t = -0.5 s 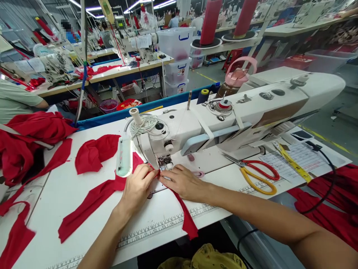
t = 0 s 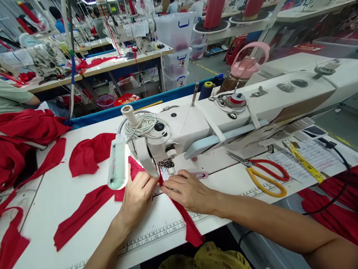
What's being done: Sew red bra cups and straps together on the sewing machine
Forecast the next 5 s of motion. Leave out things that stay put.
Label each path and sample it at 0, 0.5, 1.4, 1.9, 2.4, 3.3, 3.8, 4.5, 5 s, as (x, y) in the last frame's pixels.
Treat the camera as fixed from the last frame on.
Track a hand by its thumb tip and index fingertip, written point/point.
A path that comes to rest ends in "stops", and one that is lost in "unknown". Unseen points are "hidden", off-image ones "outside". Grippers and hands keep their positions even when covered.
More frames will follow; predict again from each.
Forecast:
red bra cup with attached strap: (147, 179) (149, 183) (151, 184) (153, 184) (153, 182) (159, 192) (154, 196) (154, 189) (140, 183)
left hand: (151, 182)/(160, 177) (153, 185)/(161, 178) (151, 186)/(161, 179) (148, 180)/(157, 175) (146, 182)/(157, 177) (150, 179)/(159, 174) (156, 188)/(159, 179) (152, 182)/(157, 176) (157, 189)/(163, 182)
right hand: (171, 188)/(162, 188) (172, 188)/(165, 188) (175, 189)/(165, 190) (177, 192)/(169, 197) (172, 203)/(164, 193) (166, 197)/(163, 188) (169, 204)/(163, 196) (165, 201)/(161, 192) (169, 208)/(166, 200)

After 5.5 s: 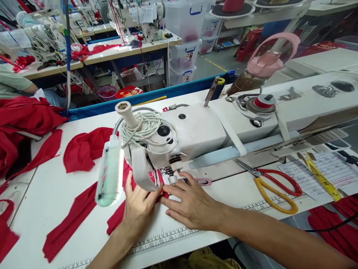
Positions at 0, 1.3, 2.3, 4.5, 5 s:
red bra cup with attached strap: (131, 183) (127, 178) (130, 172) (141, 225) (143, 221)
left hand: (154, 189)/(162, 186) (153, 182)/(158, 181) (145, 186)/(157, 180) (129, 175)/(136, 166) (159, 183)/(152, 173)
right hand: (166, 211)/(160, 199) (164, 203)/(160, 188) (170, 182)/(168, 181) (161, 210)/(155, 189) (162, 220)/(161, 203)

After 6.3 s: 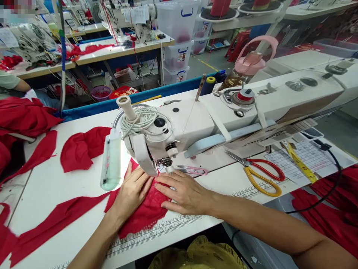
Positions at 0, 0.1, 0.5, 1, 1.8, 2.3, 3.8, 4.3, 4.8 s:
red bra cup with attached strap: (145, 208) (145, 207) (144, 200) (138, 207) outside hidden (180, 195) (177, 194) (168, 202)
left hand: (150, 178)/(156, 169) (150, 179)/(156, 170) (147, 172)/(149, 171) (141, 186)/(147, 175) outside unknown
right hand: (161, 204)/(156, 186) (162, 204)/(156, 187) (162, 206)/(157, 187) (163, 203)/(158, 194) unknown

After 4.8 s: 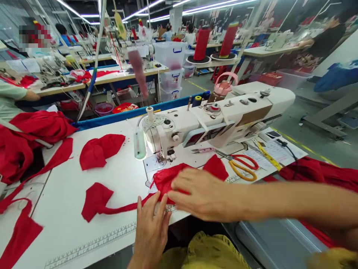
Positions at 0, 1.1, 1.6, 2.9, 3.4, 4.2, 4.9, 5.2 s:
red bra cup with attached strap: (173, 179) (185, 175) (184, 174) (186, 174) (184, 175) (182, 174) (188, 167) (194, 162)
left hand: (165, 209)/(168, 194) (178, 202)/(174, 187) (177, 196)/(169, 182) (177, 195)/(173, 180) (169, 202)/(173, 186) (169, 203)/(174, 185) (126, 205)/(132, 192) (125, 187)/(130, 184)
right hand: (174, 197)/(174, 185) (167, 172)/(168, 173) (170, 169)/(166, 169) (163, 167)/(166, 169) (176, 191)/(163, 166) (177, 191)/(163, 166) (179, 188)/(170, 181) (188, 182)/(178, 176)

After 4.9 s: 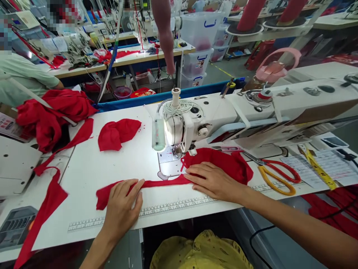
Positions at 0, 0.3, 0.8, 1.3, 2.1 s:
red bra cup with attached strap: (207, 164) (215, 161) (220, 160) (220, 158) (224, 159)
left hand: (137, 191)/(144, 180) (137, 174)/(142, 171) (150, 173)/(156, 163) (150, 170)/(152, 168) (172, 175)/(176, 159)
right hand: (193, 185)/(184, 176) (205, 181)/(194, 173) (209, 181)/(198, 172) (205, 183)/(196, 171) (184, 182)/(192, 179)

